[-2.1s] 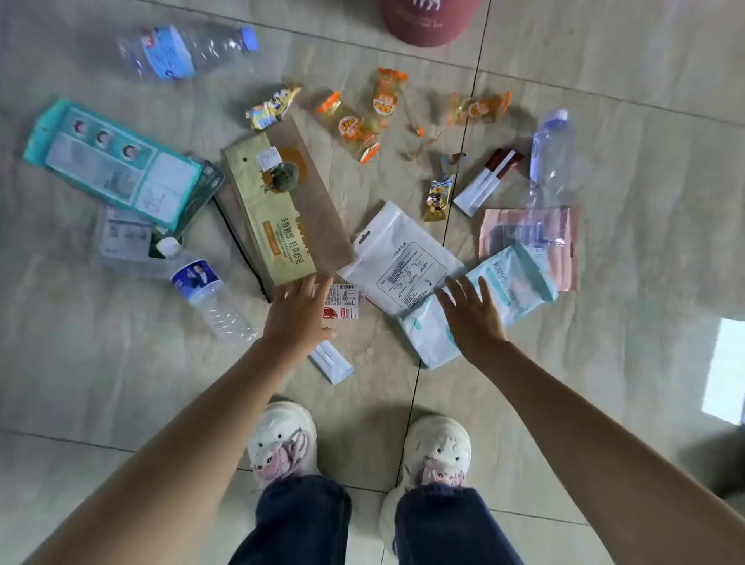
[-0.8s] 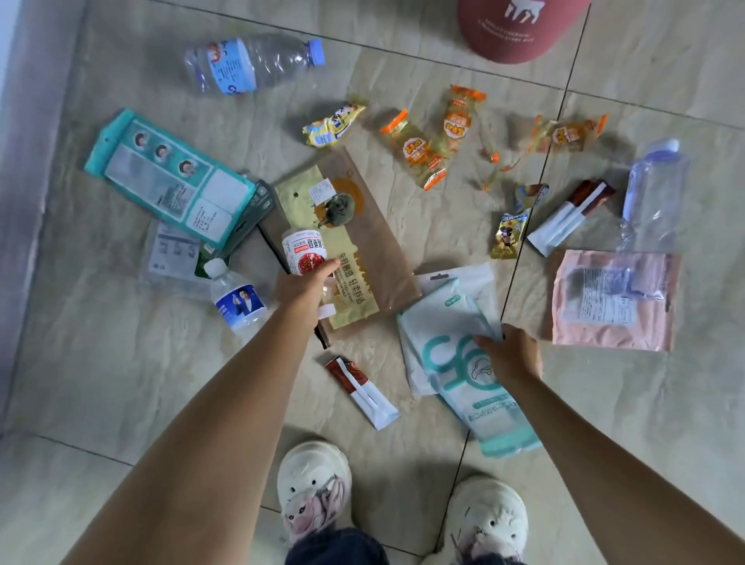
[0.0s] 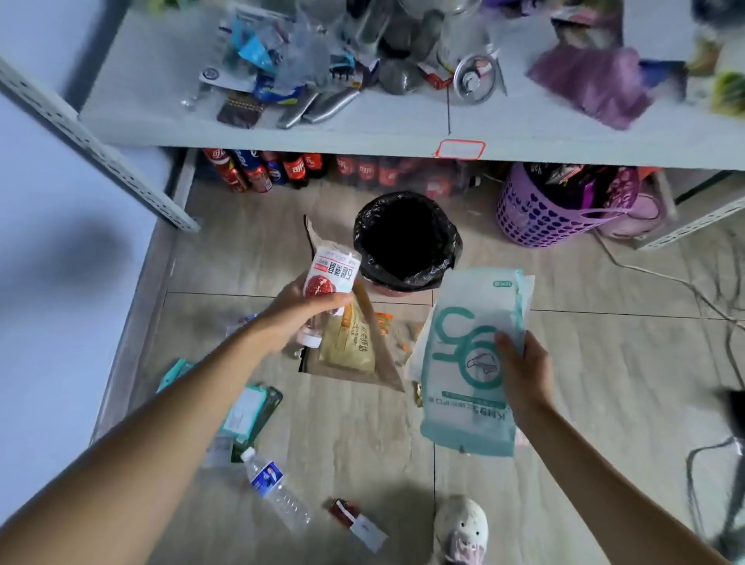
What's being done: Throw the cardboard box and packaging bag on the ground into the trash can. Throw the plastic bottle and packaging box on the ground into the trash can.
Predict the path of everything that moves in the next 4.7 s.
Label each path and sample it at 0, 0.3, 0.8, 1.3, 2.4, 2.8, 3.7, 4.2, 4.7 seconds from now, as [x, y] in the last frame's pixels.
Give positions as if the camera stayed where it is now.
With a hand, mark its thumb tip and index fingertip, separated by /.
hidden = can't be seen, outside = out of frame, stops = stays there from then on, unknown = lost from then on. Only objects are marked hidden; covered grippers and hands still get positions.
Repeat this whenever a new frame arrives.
brown paper bag with small red-label bottle: [343, 320] [397, 220] [404, 245] [389, 234] [384, 249] stops
white and teal KN95 packaging bags: [475, 359] [481, 265] [462, 265] [438, 238] [399, 247] [405, 256] stops
white-capped bottle with dark blue label: [275, 489] [275, 489] [275, 489] [275, 489] [275, 489] [275, 489] [275, 489] [279, 478] [370, 434]
brown and white sachet: [357, 524] [357, 524] [357, 524] [357, 524] [357, 524] [357, 524] [357, 524] [353, 506] [494, 432]
left hand: [348, 302]/[344, 288] [395, 200]/[385, 218] [414, 232]/[383, 228] [392, 197]/[375, 200] [337, 249]/[325, 246] [339, 285]/[331, 279] [271, 474]/[243, 479] [295, 472]/[275, 482] [389, 436]/[370, 436]
right hand: [496, 334]/[492, 340] [505, 242]/[499, 246] [476, 244]/[473, 251] [448, 218]/[446, 223] [420, 228]/[424, 223] [445, 269]/[453, 260] [359, 511]/[368, 489] [365, 510]/[364, 496] [485, 428]/[498, 432]

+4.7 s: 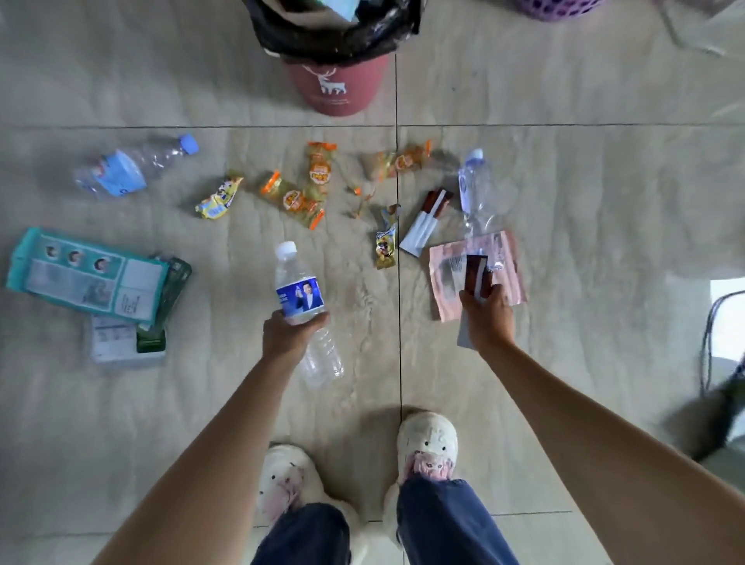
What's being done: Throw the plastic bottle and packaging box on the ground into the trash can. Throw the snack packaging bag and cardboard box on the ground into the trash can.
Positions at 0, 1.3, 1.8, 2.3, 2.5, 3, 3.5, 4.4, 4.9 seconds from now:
white-capped bottle with dark blue label: [306, 315] [348, 146] outside outside outside outside stops
brown and white sachet: [474, 297] [495, 215] outside outside outside outside stops
clear purple-tinted plastic bottle: [478, 204] [520, 153] outside outside outside outside stops
orange snack wrappers: [305, 189] [305, 189] [305, 189] [305, 189] [305, 189] [305, 189] [305, 189] [310, 185] [239, 191]
brown and white sachet: [426, 221] [426, 221] [426, 221] [426, 221] [426, 221] [426, 221] [426, 221] [398, 168] [372, 168]
orange snack wrapper: [402, 160] [402, 160] [402, 160] [402, 160] [402, 160] [402, 160] [402, 160] [402, 160] [383, 162]
left hand: [328, 313]/[306, 316] [391, 156]/[354, 160] outside outside outside outside/[248, 12] [286, 186]/[268, 186] [316, 190]/[279, 165] [236, 192]/[216, 184]
right hand: [463, 293]/[480, 296] [485, 197]/[516, 187] outside outside outside [383, 34]/[400, 29] [416, 184]/[426, 191] [402, 186]/[416, 170] [382, 182]/[390, 151]

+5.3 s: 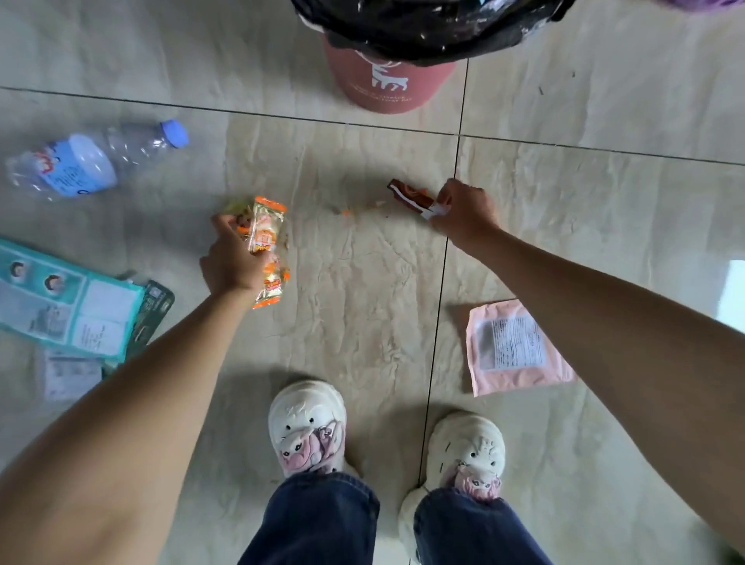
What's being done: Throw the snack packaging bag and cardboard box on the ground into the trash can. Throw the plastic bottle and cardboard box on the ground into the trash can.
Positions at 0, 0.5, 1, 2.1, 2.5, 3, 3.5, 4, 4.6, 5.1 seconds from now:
orange snack wrappers: [265, 248] [372, 273] [391, 301] [524, 53] outside outside outside outside stops
yellow candy wrapper: [239, 217] [365, 234] [393, 266] hidden hidden hidden hidden hidden hidden hidden
brown and white sachet: [416, 199] [544, 321] [531, 331] [702, 216] outside outside outside outside outside hidden
pink snack pouch: [516, 346] [516, 346] [504, 340] [654, 213] outside outside outside outside outside outside
left hand: [270, 252]/[234, 226] [384, 282]/[363, 261] [402, 312]/[385, 291] outside outside outside outside outside outside outside
right hand: [433, 217]/[439, 202] [529, 328]/[538, 329] [522, 338]/[573, 333] [744, 216]/outside outside outside outside outside outside outside

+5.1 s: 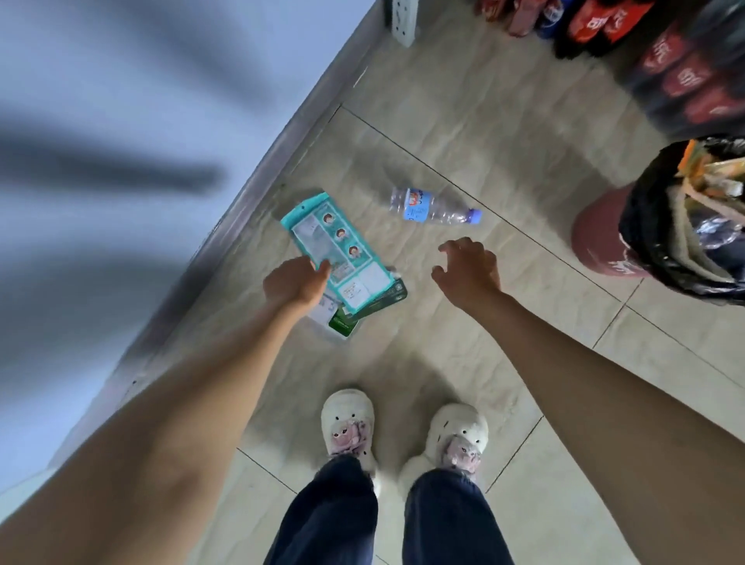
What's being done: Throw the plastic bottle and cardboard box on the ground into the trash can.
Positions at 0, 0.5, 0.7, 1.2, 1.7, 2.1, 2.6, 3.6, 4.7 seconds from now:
teal mask package with green and clear packaging: [339, 253] [339, 253] [337, 256] [339, 266] [424, 184] [742, 86] outside outside outside
blue-capped bottle with light blue label: [433, 207] [433, 207] [428, 212] [429, 238] [528, 243] outside outside outside [718, 229]
left hand: [328, 257]/[311, 285] [343, 263]/[306, 274] [351, 277]/[306, 279] [340, 288]/[333, 286] [405, 223]/[393, 214] [612, 164]/[597, 145] outside outside/[739, 96] [689, 241]/[660, 235]
right hand: [437, 264]/[442, 247] [417, 225]/[429, 185] [422, 230]/[433, 189] [422, 258]/[446, 234] [507, 228]/[550, 223] outside outside outside [742, 209]/[722, 209]

